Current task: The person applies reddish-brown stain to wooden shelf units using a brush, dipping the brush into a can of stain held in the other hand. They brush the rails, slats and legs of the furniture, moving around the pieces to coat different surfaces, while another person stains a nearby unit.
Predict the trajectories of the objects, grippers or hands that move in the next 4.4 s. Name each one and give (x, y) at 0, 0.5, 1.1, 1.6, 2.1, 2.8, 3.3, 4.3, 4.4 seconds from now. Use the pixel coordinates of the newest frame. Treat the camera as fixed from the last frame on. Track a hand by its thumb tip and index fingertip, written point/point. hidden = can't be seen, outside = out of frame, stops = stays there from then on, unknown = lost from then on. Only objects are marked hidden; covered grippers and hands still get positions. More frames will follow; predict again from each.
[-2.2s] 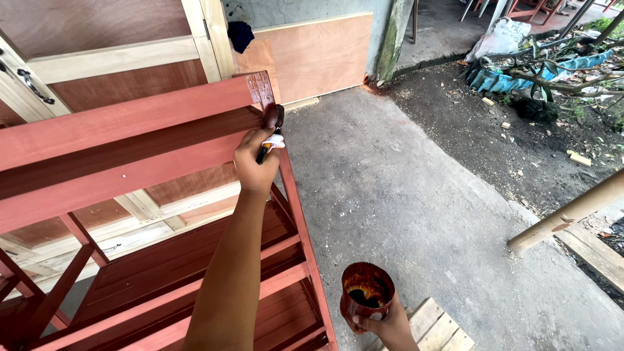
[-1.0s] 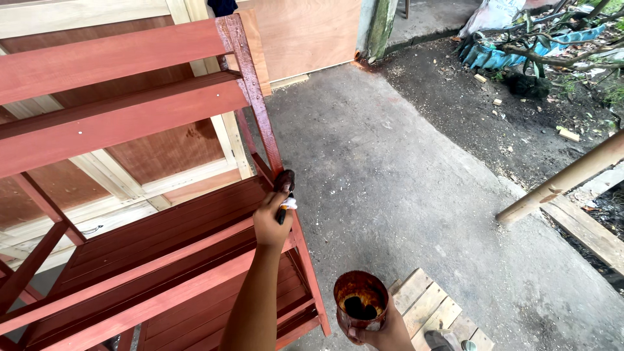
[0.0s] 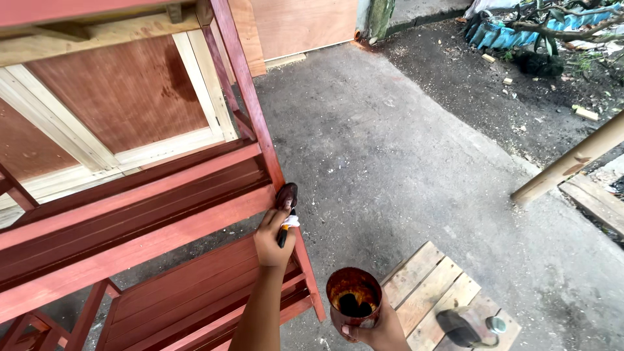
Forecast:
paintbrush wrapped with white cloth: (287, 215) (299, 250) (316, 303) (322, 329) (321, 331) (301, 302) (320, 320) (323, 323) (322, 312)
reddish-brown stain can: (354, 301) (338, 311) (346, 333) (354, 350) outside outside outside (356, 346) (357, 341)
left hand: (289, 224)/(288, 209) (302, 258)/(300, 245) (319, 309)/(319, 298) (325, 337)/(325, 324) (322, 338)/(323, 327) (306, 304)/(300, 305) (326, 325)/(323, 319) (325, 327)/(322, 324) (324, 315)/(324, 309)
right hand: (344, 329)/(361, 279) (330, 332)/(345, 294) (337, 350)/(354, 316) outside/(365, 337) outside/(374, 345) outside/(361, 337) outside/(368, 336) outside/(366, 330) outside/(366, 328)

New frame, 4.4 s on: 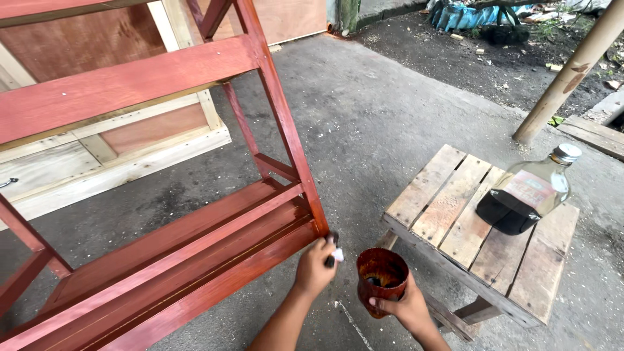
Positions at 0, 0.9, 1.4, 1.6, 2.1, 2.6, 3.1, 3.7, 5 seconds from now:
paintbrush wrapped with white cloth: (332, 251) (307, 300) (312, 273) (321, 297) (315, 291) (312, 257) (210, 328) (182, 335) outside
reddish-brown stain can: (381, 280) (391, 316) (390, 334) (389, 327) (376, 324) (378, 315) (337, 295) (342, 283) (309, 287)
left hand: (336, 254)/(334, 246) (303, 294)/(305, 291) (310, 266)/(310, 265) (319, 286)/(317, 288) (317, 285)/(314, 286) (318, 260)/(310, 250) (219, 325)/(206, 321) (205, 333)/(190, 328) outside
right hand: (372, 301)/(389, 264) (377, 336)/(399, 300) outside/(400, 320) outside/(399, 317) (365, 348)/(386, 311) (367, 338)/(387, 302) (331, 321)/(342, 279) (339, 307)/(347, 267) (309, 315)/(311, 274)

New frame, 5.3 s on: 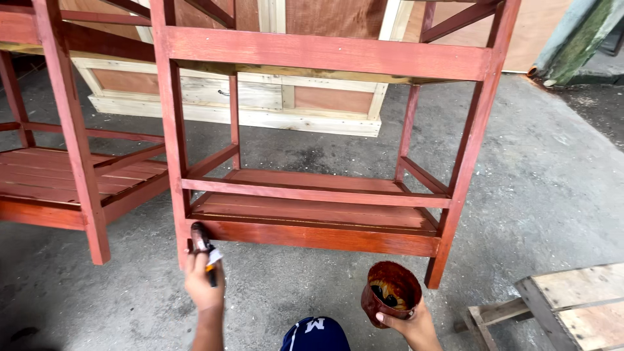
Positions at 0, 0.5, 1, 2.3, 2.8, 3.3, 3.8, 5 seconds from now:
paintbrush wrapped with white cloth: (207, 253) (351, 268) (439, 313) (310, 220) (395, 214) (467, 196) (470, 145) (475, 140)
reddish-brown stain can: (391, 293) (449, 324) outside (443, 314) (458, 293) (455, 268) (472, 267) (507, 221)
left hand: (216, 259)/(207, 248) (360, 282)/(360, 269) (441, 323)/(441, 317) (313, 227)/(308, 233) (393, 228)/(396, 218) (464, 206)/(468, 198) (465, 156)/(480, 147) (470, 148)/(478, 141)
right hand: (378, 309)/(400, 283) (435, 340)/(461, 312) outside/(501, 343) (431, 333)/(453, 302) (446, 313)/(464, 283) (443, 285)/(464, 259) (456, 282)/(479, 257) (492, 230)/(514, 215)

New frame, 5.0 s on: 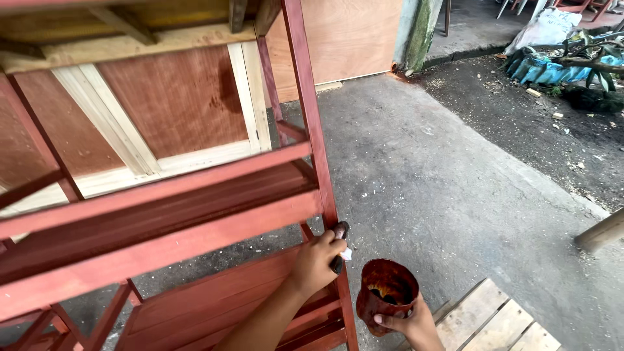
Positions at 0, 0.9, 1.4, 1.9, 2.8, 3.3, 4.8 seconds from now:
paintbrush wrapped with white cloth: (339, 248) (308, 242) (123, 307) (215, 296) (325, 185) (302, 99) (327, 19)
reddish-brown stain can: (387, 294) (388, 294) (338, 303) (353, 285) (385, 213) (369, 149) (319, 69)
left hand: (338, 255)/(341, 249) (314, 249)/(309, 243) (128, 310)/(118, 321) (214, 297)/(217, 292) (322, 191)/(327, 179) (302, 103)/(304, 87) (315, 25)/(330, 14)
right hand: (376, 315)/(393, 280) (374, 319)/(394, 284) (329, 335)/(344, 289) (343, 309)/(362, 272) (381, 237)/(392, 201) (365, 170)/(375, 137) (301, 89)/(313, 45)

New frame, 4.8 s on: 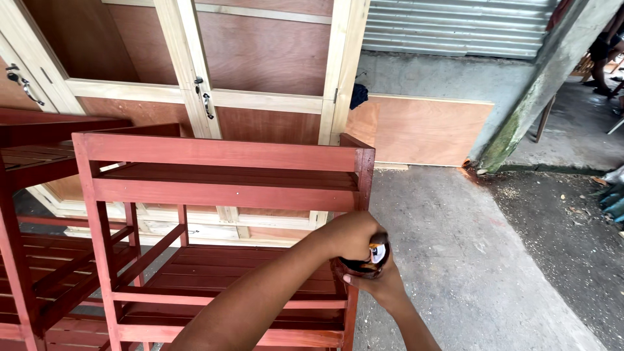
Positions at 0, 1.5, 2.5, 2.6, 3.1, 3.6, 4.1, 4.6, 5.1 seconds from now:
paintbrush wrapped with white cloth: (376, 250) (335, 219) (334, 195) (334, 196) (329, 181) (329, 179) (342, 179) (338, 181) (328, 177)
reddish-brown stain can: (365, 263) (360, 256) (395, 263) (396, 264) (391, 261) (390, 258) (396, 265) (404, 269) (389, 262)
left hand: (367, 252)/(380, 245) (346, 222)/(339, 215) (327, 188)/(331, 189) (332, 187)/(334, 189) (332, 171)/(332, 171) (332, 167)/(333, 171) (346, 170)/(342, 173) (342, 172)/(339, 177) (330, 166)/(331, 171)
right hand: (348, 278)/(367, 238) (351, 276)/(370, 235) (382, 282)/(408, 251) (381, 282)/(407, 251) (377, 281)/(402, 248) (377, 277)/(404, 246) (382, 284)/(408, 251) (390, 290)/(414, 255) (376, 284)/(401, 246)

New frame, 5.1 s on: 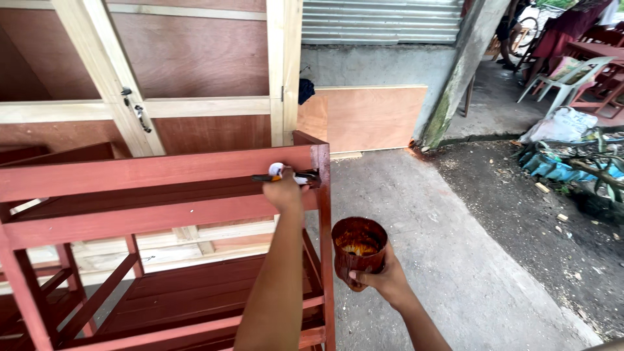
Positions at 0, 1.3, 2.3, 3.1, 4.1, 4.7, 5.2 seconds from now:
paintbrush wrapped with white cloth: (287, 177) (283, 169) (297, 166) (289, 177) (260, 169) (236, 174) (151, 179)
reddish-brown stain can: (359, 251) (354, 257) (341, 259) (341, 258) (304, 248) (284, 246) (226, 253)
left hand: (288, 166)/(289, 171) (288, 155)/(286, 161) (300, 156)/(299, 157) (289, 166)/(290, 169) (265, 173)/(255, 162) (237, 173)/(235, 172) (151, 180)/(147, 181)
right hand: (350, 275)/(367, 233) (347, 279)/(360, 242) (330, 278)/(352, 248) (328, 277)/(351, 245) (293, 269)/(313, 231) (275, 268)/(291, 230) (217, 277)/(236, 231)

